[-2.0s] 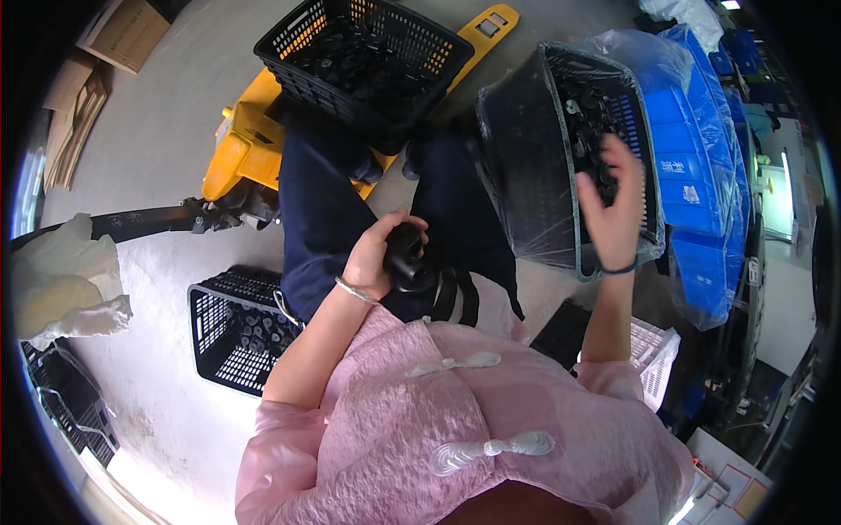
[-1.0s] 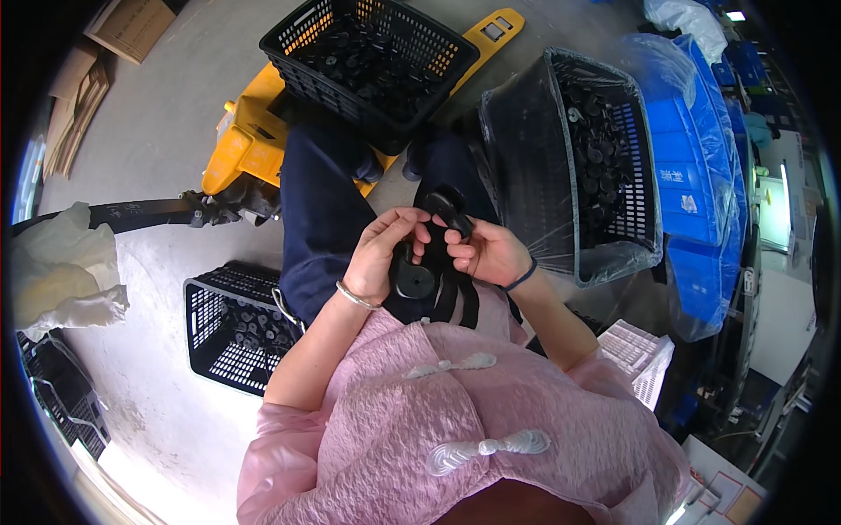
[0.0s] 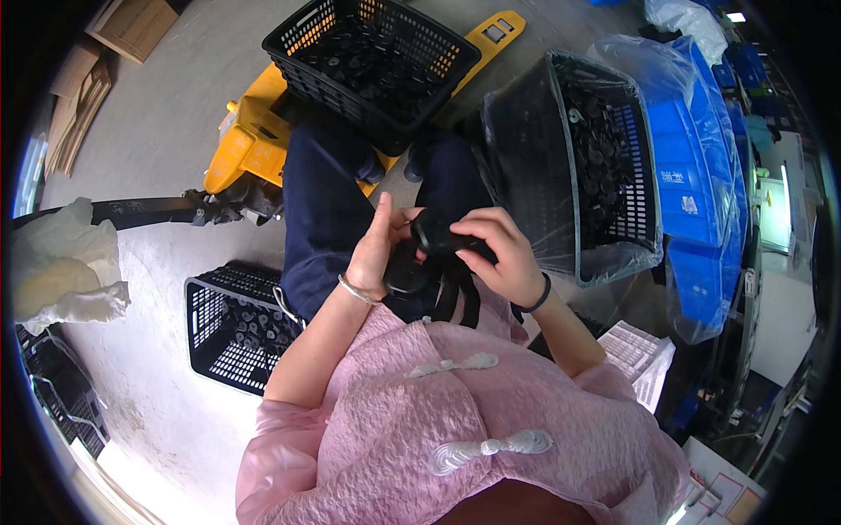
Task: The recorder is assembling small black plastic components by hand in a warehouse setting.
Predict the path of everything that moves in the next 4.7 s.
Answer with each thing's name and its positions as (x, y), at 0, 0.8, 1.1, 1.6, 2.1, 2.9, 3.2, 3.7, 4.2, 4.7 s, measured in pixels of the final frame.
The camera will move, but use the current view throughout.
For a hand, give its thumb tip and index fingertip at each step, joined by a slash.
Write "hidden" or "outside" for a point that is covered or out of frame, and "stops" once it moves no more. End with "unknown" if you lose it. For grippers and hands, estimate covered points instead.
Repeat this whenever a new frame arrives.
black plastic caster wheel: (406, 274) (415, 265) (435, 224) (432, 220) (441, 214) hidden hidden hidden hidden hidden
left hand: (385, 195)/(428, 216) (402, 190)/(443, 213) (387, 191)/(418, 190) (403, 200)/(418, 194) (403, 199)/(420, 195) (416, 212)/(428, 215) (438, 183)/(442, 209) (472, 161)/(466, 161) (467, 166)/(466, 169) (465, 163)/(463, 164)
right hand: (468, 244)/(461, 221) (440, 269)/(427, 234) (440, 223)/(434, 227) (454, 244)/(444, 213) (468, 213)/(449, 230) (615, 179)/(584, 161) (506, 140)/(481, 137) (424, 110)/(414, 88) (418, 111)/(413, 92) (407, 100)/(411, 96)

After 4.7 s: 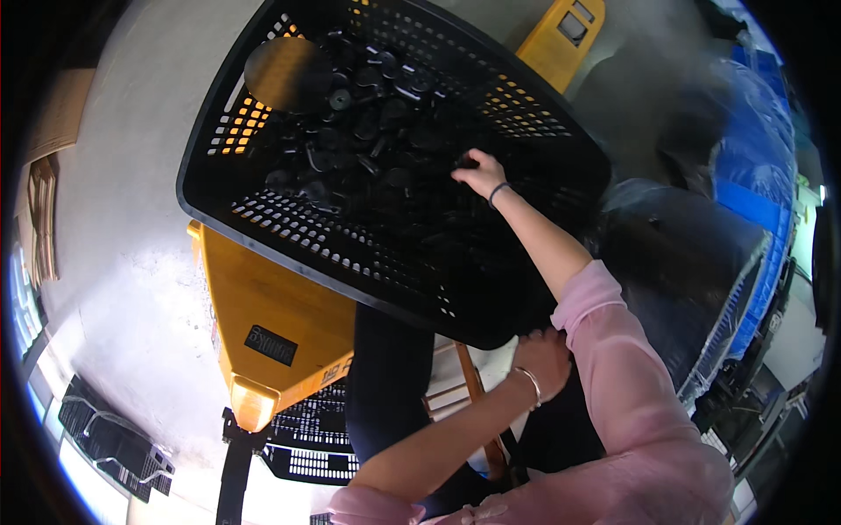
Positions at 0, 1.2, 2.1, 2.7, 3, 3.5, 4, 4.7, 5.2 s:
black plastic caster wheel: hidden outside (554, 496) (573, 484) (573, 498) (572, 511) outside hidden hidden
black plastic caster wheel: hidden hidden (517, 515) (514, 520) (512, 521) (516, 524) (514, 519) outside outside
left hand: (560, 365)/(554, 350) outside (514, 517)/(544, 503) outside/(536, 502) outside/(534, 500) outside/(539, 507) (514, 524)/(536, 502) outside/(548, 511) outside/(546, 508)
right hand: (454, 175)/(459, 162) outside (577, 495)/(562, 491) (584, 485)/(558, 484) (585, 496)/(564, 498) (576, 519)/(569, 506) (562, 517)/outside (678, 467)/(701, 471) (554, 521)/outside

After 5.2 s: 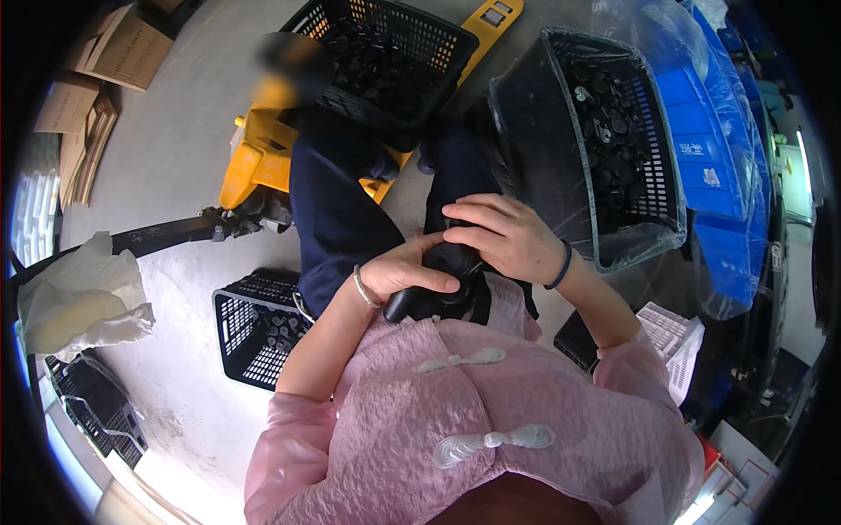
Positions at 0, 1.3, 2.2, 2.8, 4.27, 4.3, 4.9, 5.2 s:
black plastic caster wheel: (452, 256) (497, 164) hidden hidden hidden hidden hidden hidden
black plastic caster wheel: (451, 293) (451, 270) (445, 254) (427, 246) (478, 229) (478, 228) hidden hidden
black plastic caster wheel: (403, 302) (402, 292) (400, 276) (401, 281) (408, 278) (408, 278) (410, 261) (413, 240)
left hand: (457, 282)/(469, 251) (440, 258)/(472, 235) (418, 204)/(470, 223) (417, 207)/(454, 227) (423, 216)/(452, 217) (422, 216)/(451, 217) (405, 196)/(443, 204) (387, 197)/(411, 203)
right hand: (474, 241)/(454, 232) (513, 180)/(486, 173) (506, 241)/(492, 202) (456, 257)/(446, 233) (505, 221)/(467, 211) (505, 220)/(465, 209) (587, 182)/(600, 160) (431, 258)/(421, 228)

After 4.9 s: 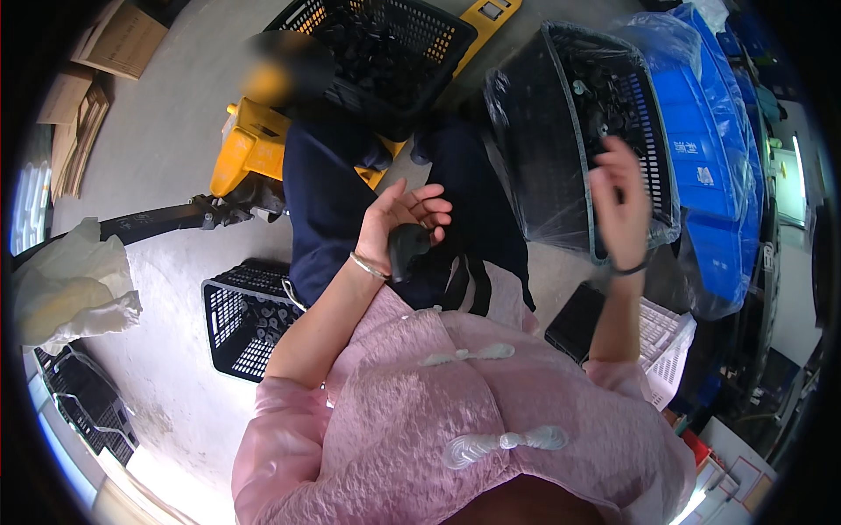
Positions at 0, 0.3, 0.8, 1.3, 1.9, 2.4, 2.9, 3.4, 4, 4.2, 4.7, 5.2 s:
black plastic caster wheel: (407, 248) (411, 226) (450, 197) (452, 195) (442, 203) (505, 169) hidden hidden hidden hidden hidden hidden
left hand: (404, 181)/(443, 191) (385, 182)/(410, 189) (409, 192)/(422, 182) (405, 187)/(425, 183) (419, 211)/(424, 177) (450, 187)/(456, 162) (472, 159)/(480, 160) (499, 174)/(506, 178) (501, 145)/(507, 148) (500, 142)/(503, 142) (476, 151)/(481, 149) (365, 86)/(427, 100)
right hand: (589, 174)/(602, 152) (429, 244)/(420, 214) (484, 190)/(465, 205) (489, 189)/(470, 205) (470, 226)/(461, 190) (521, 200)/(520, 159) (473, 114)/(470, 68) (398, 131)/(375, 111) (412, 128)/(389, 123) (409, 126)/(390, 125) (411, 91)/(408, 81) (421, 114)/(397, 93)

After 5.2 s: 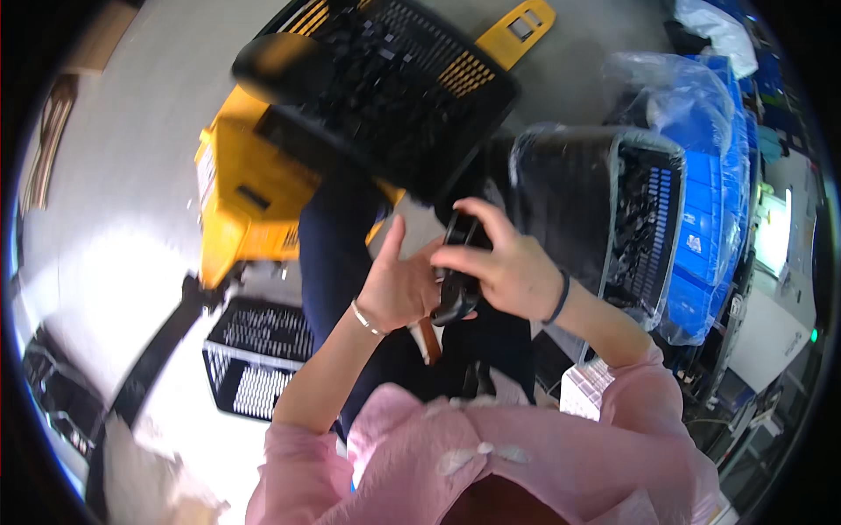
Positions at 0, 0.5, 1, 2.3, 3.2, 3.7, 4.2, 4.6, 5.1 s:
black plastic caster wheel: (465, 234) (469, 412) (502, 404) (477, 367) (491, 372) (480, 367) (550, 352) (550, 361) (550, 323)
black plastic caster wheel: hidden hidden (472, 426) (475, 416) (470, 409) (470, 405) (467, 409) (469, 407) (463, 404)
black plastic caster wheel: hidden hidden (452, 422) (454, 414) (445, 403) (445, 400) stops
black plastic caster wheel: hidden hidden (458, 484) (461, 479) (458, 474) (459, 468) stops
left hand: (397, 212)/(468, 231) (435, 379)/(475, 376) (468, 406)/(491, 400) (463, 396)/(483, 379) (441, 380)/(474, 371) (445, 377)/(475, 375) (445, 388)/(480, 367) (446, 386)/(479, 367) (442, 381)/(476, 367)
right hand: (468, 275)/(447, 256) (491, 437)/(465, 441) (539, 409)/(503, 379) (528, 342)/(499, 342) (492, 383)/(506, 362) (503, 374)/(491, 353) (563, 356)/(530, 347) (568, 368)/(539, 357) (559, 338)/(543, 328)

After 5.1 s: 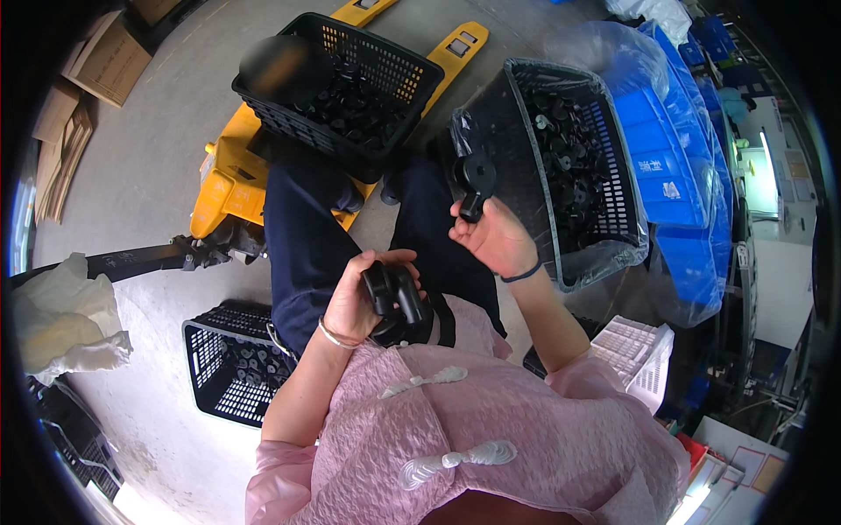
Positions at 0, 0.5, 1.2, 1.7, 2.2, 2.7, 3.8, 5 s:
black plastic caster wheel: (406, 295) (401, 277) (451, 257) (455, 234) (460, 209) (428, 239) hidden hidden
black plastic caster wheel: (377, 287) (374, 273) (371, 279) (370, 279) (371, 278) (372, 278) (393, 265) (429, 271)
left hand: (371, 248)/(415, 253) (359, 231)/(411, 237) (355, 237)/(408, 241) (355, 237)/(408, 241) unknown
right hand: (492, 201)/(469, 190) (433, 288)/(432, 239) (455, 264)/(443, 236) (474, 243)/(438, 215) (472, 227)/(454, 198) (447, 252)/(437, 226) (405, 270)/(390, 239) (459, 262)/(441, 239)

